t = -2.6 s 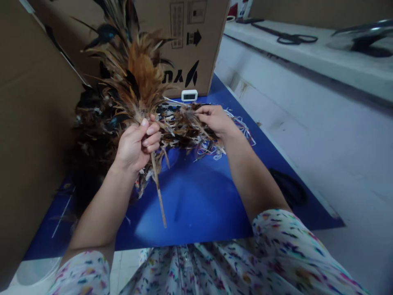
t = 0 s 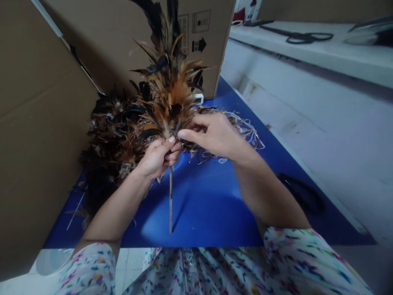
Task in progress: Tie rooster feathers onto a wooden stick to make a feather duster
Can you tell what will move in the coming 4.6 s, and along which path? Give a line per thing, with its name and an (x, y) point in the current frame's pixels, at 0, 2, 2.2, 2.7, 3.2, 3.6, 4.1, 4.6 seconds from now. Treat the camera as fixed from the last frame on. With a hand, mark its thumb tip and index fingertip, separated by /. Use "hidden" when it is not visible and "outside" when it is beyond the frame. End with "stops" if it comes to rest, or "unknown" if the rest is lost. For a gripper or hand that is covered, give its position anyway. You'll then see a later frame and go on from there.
feather duster on wooden stick: (169, 100) (190, 100) (186, 104) (182, 112) (180, 116) (176, 114) (177, 130) (174, 115)
small tuft of feathers: (181, 128) (185, 146) hidden hidden hidden hidden hidden hidden
left hand: (180, 136)/(172, 151) (187, 137)/(194, 152) (187, 144)/(191, 155) (186, 150)/(181, 157) (180, 148)/(178, 157) (178, 149)/(173, 159) (186, 145)/(181, 155) (185, 138)/(181, 149)
right hand: (180, 132)/(188, 135) (171, 128)/(161, 143) (169, 135)/(160, 148) (164, 140)/(175, 152) (164, 142)/(173, 153) (167, 146)/(169, 153) (200, 175)/(196, 166) (210, 167)/(208, 170)

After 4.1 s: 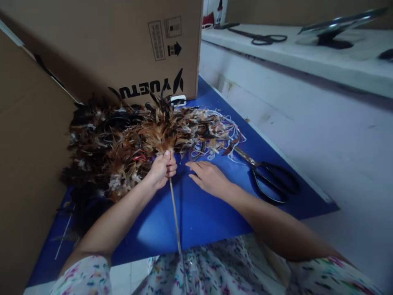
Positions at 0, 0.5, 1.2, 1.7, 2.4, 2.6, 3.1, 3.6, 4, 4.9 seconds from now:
feather duster on wooden stick: (163, 135) (158, 121) (144, 132) (129, 132) (129, 135) (131, 135) (128, 136) (128, 140) (147, 138) (145, 139)
red string: hidden hidden hidden hidden (230, 139) (232, 130) (239, 115) (182, 146) (184, 128) (202, 170)
left hand: (173, 149)/(170, 159) (172, 143)/(169, 153) (156, 153)/(159, 163) (146, 156)/(151, 165) (145, 156)/(150, 164) (147, 157)/(151, 165) (144, 157)/(147, 167) (145, 155)/(149, 163) (161, 161)/(163, 170) (161, 161)/(160, 170)
right hand: (192, 175)/(186, 168) (199, 167)/(198, 169) (199, 172)/(196, 173) (204, 152)/(203, 154) (217, 119)/(221, 117) (226, 101)/(226, 96) (231, 60)/(221, 53) (190, 146)/(186, 143) (194, 133)/(191, 129) (222, 146)/(217, 145)

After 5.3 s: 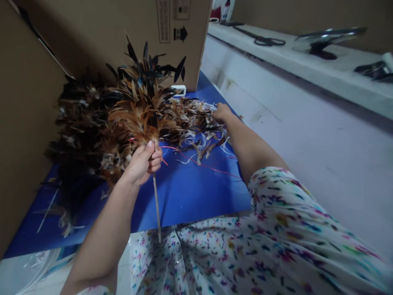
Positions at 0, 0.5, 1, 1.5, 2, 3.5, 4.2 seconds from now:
red string: (200, 161) (189, 161) (195, 173) (189, 176) (190, 177) (186, 174) (193, 178)
flat white tying string: hidden hidden hidden hidden hidden (207, 108) (250, 57)
tangle of white strings: (215, 127) (220, 120) (223, 113) (213, 120) (214, 123) (210, 131) (196, 139)
right hand: (212, 114)/(216, 109) (214, 98)/(216, 99) (222, 84)/(226, 82) (211, 101)/(211, 94) (207, 101)/(211, 100) (205, 107)/(205, 111) (245, 43)/(251, 34)

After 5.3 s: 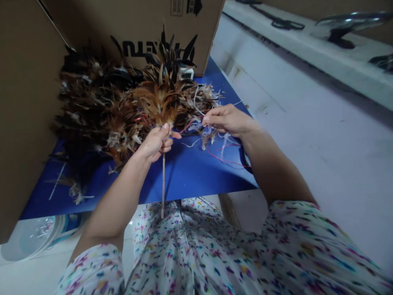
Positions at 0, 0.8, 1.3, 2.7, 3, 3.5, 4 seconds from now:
feather duster on wooden stick: (163, 98) (161, 99) (176, 102) (209, 130) (236, 155) (274, 197) (217, 117)
flat white tying string: (206, 117) (202, 106) (196, 105) (172, 136) (193, 153) (205, 175) (199, 157)
left hand: (172, 121)/(170, 132) (173, 120)/(171, 130) (181, 126)/(178, 136) (203, 156)/(202, 160) (214, 181)/(206, 189) (220, 218)/(201, 216) (202, 159)/(183, 169)
right hand: (200, 120)/(204, 125) (205, 95)/(203, 91) (202, 87)/(199, 83) (159, 125)/(169, 119) (190, 137)/(190, 135) unknown

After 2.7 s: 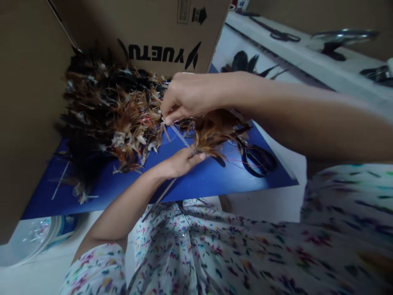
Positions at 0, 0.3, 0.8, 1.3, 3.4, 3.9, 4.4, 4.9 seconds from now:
feather duster on wooden stick: (216, 131) (245, 155) (284, 194) (228, 118) hidden (261, 165) (283, 203) (220, 103)
flat white tying string: (181, 136) (200, 154) (215, 174) (206, 158) (197, 160) (208, 170) (221, 188) (215, 169)
left hand: (210, 156)/(208, 160) (223, 180)/(214, 189) (231, 216)/(211, 215) (213, 158)/(192, 169) unknown
right hand: (169, 125)/(178, 120) (196, 138)/(196, 136) unknown

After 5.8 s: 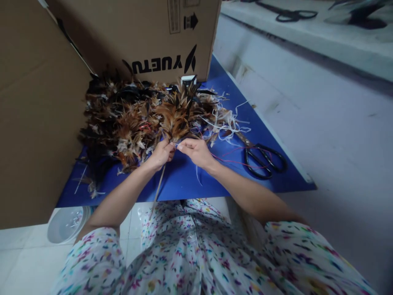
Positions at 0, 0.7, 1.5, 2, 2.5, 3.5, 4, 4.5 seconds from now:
feather duster on wooden stick: (179, 117) (180, 119) (204, 126) (218, 177) (173, 110) (179, 107) (184, 105) (191, 110)
flat white tying string: (178, 147) (178, 145) (175, 140) (173, 175) (162, 148) (176, 133) (178, 132) (179, 137)
left hand: (177, 144)/(172, 145) (176, 149)/(173, 147) (174, 154)/(176, 153) (161, 180)/(172, 169) (152, 150)/(150, 146) (176, 133)/(171, 133) (179, 131)/(173, 131) (176, 138)/(175, 134)
right hand: (178, 147)/(180, 152) (179, 145)/(181, 151) (177, 140)/(178, 141) (177, 168)/(181, 166) (163, 143)/(167, 146) (177, 133)/(178, 138) (182, 132)/(181, 136) (181, 132)/(178, 136)

